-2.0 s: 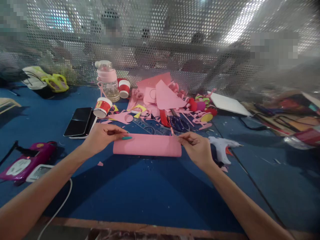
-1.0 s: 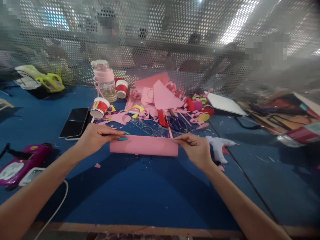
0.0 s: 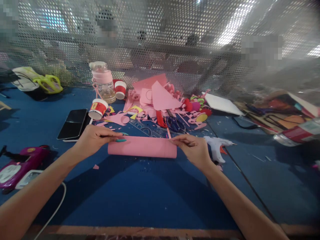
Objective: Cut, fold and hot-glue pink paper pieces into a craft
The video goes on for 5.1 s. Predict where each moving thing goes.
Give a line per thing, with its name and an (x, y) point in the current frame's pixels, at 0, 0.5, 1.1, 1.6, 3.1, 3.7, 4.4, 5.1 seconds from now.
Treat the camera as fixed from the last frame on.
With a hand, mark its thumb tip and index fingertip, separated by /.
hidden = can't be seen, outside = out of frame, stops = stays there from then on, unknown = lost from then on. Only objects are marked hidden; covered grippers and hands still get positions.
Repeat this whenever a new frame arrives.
folded pink paper strip: (142, 147) (143, 145) (140, 159) stops
left hand: (117, 136)/(123, 136) (115, 141)/(124, 140) (106, 171)/(121, 167) (108, 172)/(125, 168) (116, 168)/(133, 167) (121, 168)/(135, 162) (122, 166)/(137, 158) (119, 163)/(136, 155)
right hand: (173, 140)/(172, 140) (178, 143)/(169, 144) (177, 167)/(162, 164) (177, 173)/(159, 166) (166, 181)/(160, 165) (151, 164)/(147, 161) (147, 164)/(138, 148) (143, 164)/(145, 146)

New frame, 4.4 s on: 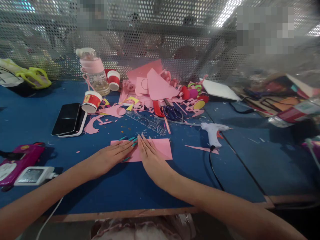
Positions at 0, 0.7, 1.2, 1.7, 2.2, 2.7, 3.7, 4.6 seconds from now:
folded pink paper strip: (140, 151) (140, 150) (139, 151) (134, 149) (143, 126) (143, 130) (141, 133) (142, 133)
left hand: (121, 156)/(135, 148) (118, 154)/(134, 145) (123, 154)/(126, 135) (119, 150)/(124, 133) (117, 127)/(129, 126) (122, 127)/(125, 115) (121, 126)/(123, 124) (120, 124)/(122, 124)
right hand: (146, 153)/(136, 138) (142, 153)/(144, 136) (143, 153)/(161, 133) (148, 146)/(158, 125) (177, 111)/(165, 111) (164, 123)/(161, 118) (166, 120)/(166, 119) (168, 118)/(168, 119)

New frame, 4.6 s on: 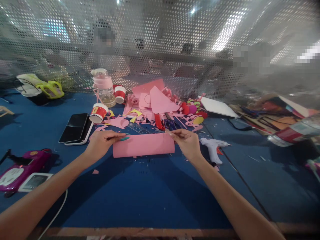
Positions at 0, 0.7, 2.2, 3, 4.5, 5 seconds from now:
folded pink paper strip: (143, 145) (141, 145) (135, 156) stops
left hand: (123, 136)/(126, 135) (121, 137)/(126, 137) (116, 160)/(136, 159) (111, 160)/(132, 149) (109, 164)/(134, 145) (106, 164)/(128, 146)
right hand: (168, 132)/(168, 133) (168, 135)/(168, 139) (142, 160)/(140, 159) (143, 156)/(139, 149) (146, 154)/(144, 139) (146, 154)/(149, 136)

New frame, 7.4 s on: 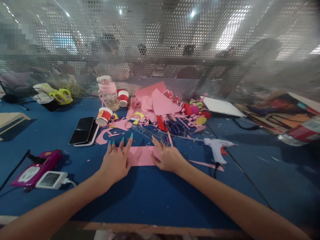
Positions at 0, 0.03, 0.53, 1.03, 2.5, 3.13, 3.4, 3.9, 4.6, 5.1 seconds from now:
folded pink paper strip: (141, 156) (141, 157) (132, 163) (134, 135) (128, 122) (110, 115) (111, 115) (113, 116) (118, 121) (119, 122)
blue-handled scissors: (174, 127) (174, 127) (174, 127) hidden (175, 122) (164, 131) (164, 139) (165, 143) (161, 149) (161, 148)
left hand: (127, 159)/(131, 138) (129, 157)/(132, 137) (132, 154)/(135, 143) (128, 142)/(143, 137) (139, 128)/(140, 125) (127, 121)/(127, 114) (126, 121)/(126, 113) (127, 122)/(125, 112) (135, 128)/(129, 116) (137, 129)/(133, 118)
right hand: (153, 154)/(151, 137) (152, 154)/(151, 138) (164, 144)/(165, 129) (169, 125)/(151, 127) (172, 118)/(173, 116) (172, 132)/(160, 140) (172, 142)/(153, 145) (158, 140)/(156, 151) (150, 149)/(154, 155) (152, 148)/(154, 154)

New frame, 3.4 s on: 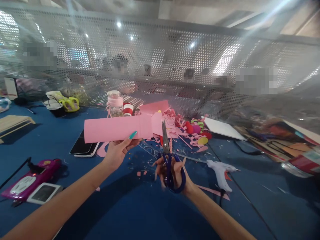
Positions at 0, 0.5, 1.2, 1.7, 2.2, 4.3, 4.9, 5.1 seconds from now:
folded pink paper strip: (119, 129) (121, 130) (125, 135) (126, 137) (126, 137) (135, 129) stops
blue-handled scissors: (168, 157) (170, 162) (165, 169) (166, 167) (166, 167) (176, 158) stops
left hand: (134, 136)/(133, 127) (134, 137)/(132, 126) (142, 144)/(136, 131) (144, 146)/(140, 133) (144, 146)/(140, 133) (167, 138)/(156, 126) (164, 139)/(154, 126) unknown
right hand: (178, 162)/(157, 162) (163, 159)/(159, 170) (155, 168)/(158, 174) (157, 166)/(158, 174) (155, 167)/(157, 172) (168, 155)/(167, 163) stops

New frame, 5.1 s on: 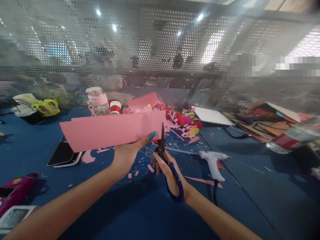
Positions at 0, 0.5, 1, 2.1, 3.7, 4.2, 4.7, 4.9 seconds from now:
folded pink paper strip: (117, 130) (121, 129) (119, 128) (120, 130) (136, 127) (123, 159) stops
blue-handled scissors: (164, 156) (165, 156) (164, 156) (165, 157) (177, 145) (162, 158) (167, 153) (167, 154)
right hand: (154, 154)/(156, 162) (157, 153)/(156, 162) (156, 153)/(155, 161) (156, 153)/(155, 162) (158, 148)/(165, 147) (143, 165)/(154, 163) (145, 161)/(155, 158) (146, 159)/(156, 157)

